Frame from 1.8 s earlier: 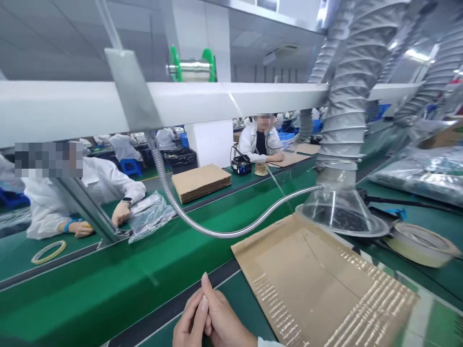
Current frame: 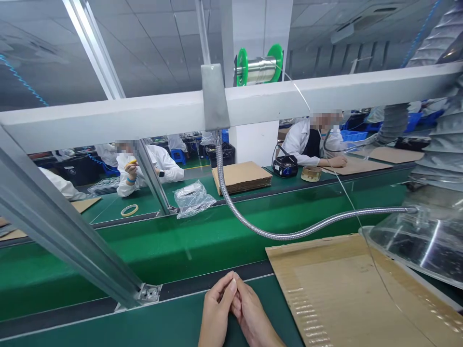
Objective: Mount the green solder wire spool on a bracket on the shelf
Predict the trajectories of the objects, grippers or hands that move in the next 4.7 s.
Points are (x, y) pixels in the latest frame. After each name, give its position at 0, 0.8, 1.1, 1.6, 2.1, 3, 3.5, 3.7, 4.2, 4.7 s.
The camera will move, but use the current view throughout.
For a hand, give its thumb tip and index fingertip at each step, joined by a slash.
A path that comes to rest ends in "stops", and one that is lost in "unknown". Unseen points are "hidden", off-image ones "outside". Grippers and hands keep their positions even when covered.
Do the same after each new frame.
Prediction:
small off-white wad of tape: hidden hidden hidden (231, 281) (225, 285) (214, 293) (226, 283) (225, 285) (231, 280) (229, 281)
left hand: (236, 280)/(237, 272) (218, 276)/(222, 301) (219, 273)/(222, 305) (229, 277)/(232, 281) (236, 281)/(238, 291) (210, 270)/(219, 310) (223, 273)/(225, 300) (223, 274)/(225, 298) (228, 275)/(232, 278) (232, 279)/(235, 284)
right hand: (238, 271)/(236, 295) (221, 277)/(215, 286) (223, 276)/(216, 289) (235, 270)/(228, 297) (238, 266)/(235, 308) (215, 287)/(209, 291) (228, 274)/(226, 297) (228, 274)/(225, 295) (234, 268)/(232, 300) (233, 270)/(232, 299)

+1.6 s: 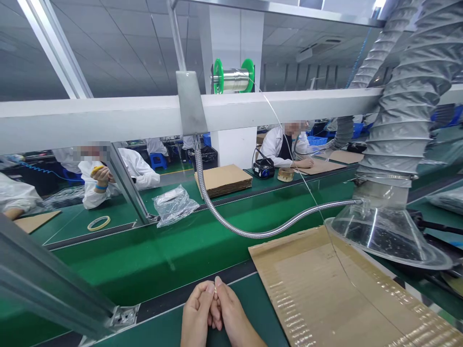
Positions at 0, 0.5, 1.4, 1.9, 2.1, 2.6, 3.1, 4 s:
small off-white wad of tape: (216, 288) (209, 293) (197, 304) (210, 292) (209, 293) (215, 286) (213, 288) (208, 292)
left hand: (213, 284)/(217, 287) (220, 287)/(223, 297) (194, 280)/(203, 321) (206, 281)/(209, 310) (207, 282)/(210, 308) (212, 282)/(216, 284) (216, 286)/(219, 291) (204, 285)/(210, 305)
right hand: (218, 276)/(212, 306) (222, 271)/(220, 316) (198, 297)/(192, 303) (212, 281)/(210, 306) (212, 281)/(210, 304) (218, 274)/(216, 308) (217, 276)/(217, 306) (212, 280)/(209, 295)

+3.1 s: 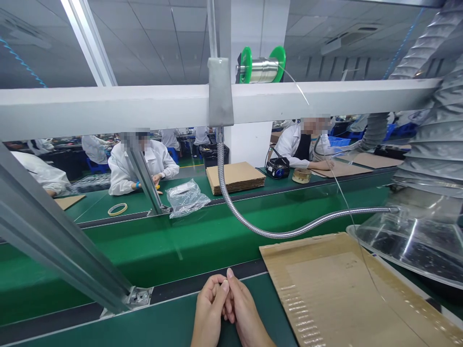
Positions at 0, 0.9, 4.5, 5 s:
small off-white wad of tape: (224, 281) (220, 284) hidden (218, 292)
left hand: (228, 279)/(230, 284) (216, 277)/(220, 297) (224, 279)/(229, 295) (209, 278)/(220, 299)
right hand: (229, 269)/(228, 299) (224, 273)/(220, 287) unknown

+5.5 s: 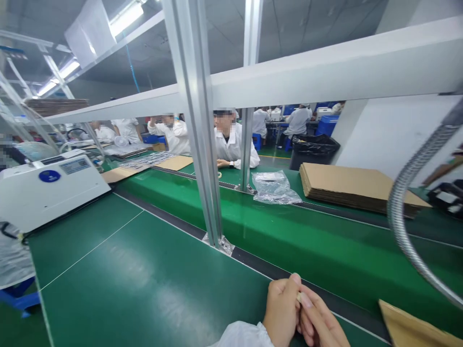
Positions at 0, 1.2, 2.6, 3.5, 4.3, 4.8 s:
left hand: (300, 271)/(307, 307) (335, 298)/(330, 312) (333, 292)/(325, 297) (328, 297)/(320, 298) (319, 293)/(318, 299) (337, 303)/(329, 309)
right hand: (307, 297)/(295, 286) (352, 298)/(330, 330) unknown

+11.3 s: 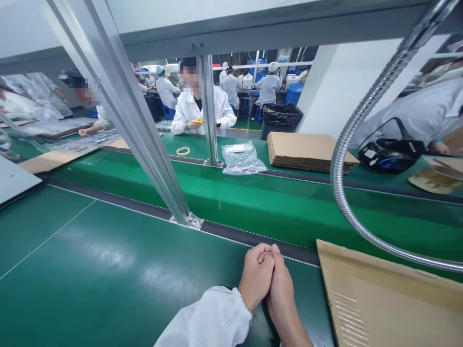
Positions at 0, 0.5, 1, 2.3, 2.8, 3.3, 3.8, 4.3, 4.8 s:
left hand: (272, 255)/(272, 263) (276, 254)/(276, 262) (287, 251)/(281, 253) (272, 254)/(276, 261) (272, 254)/(274, 263) (272, 253)/(273, 262) (275, 251)/(273, 261) (278, 248)/(276, 258) (284, 249)/(281, 259)
right hand: (272, 245)/(263, 260) (273, 244)/(260, 258) (283, 238)/(266, 250) unknown

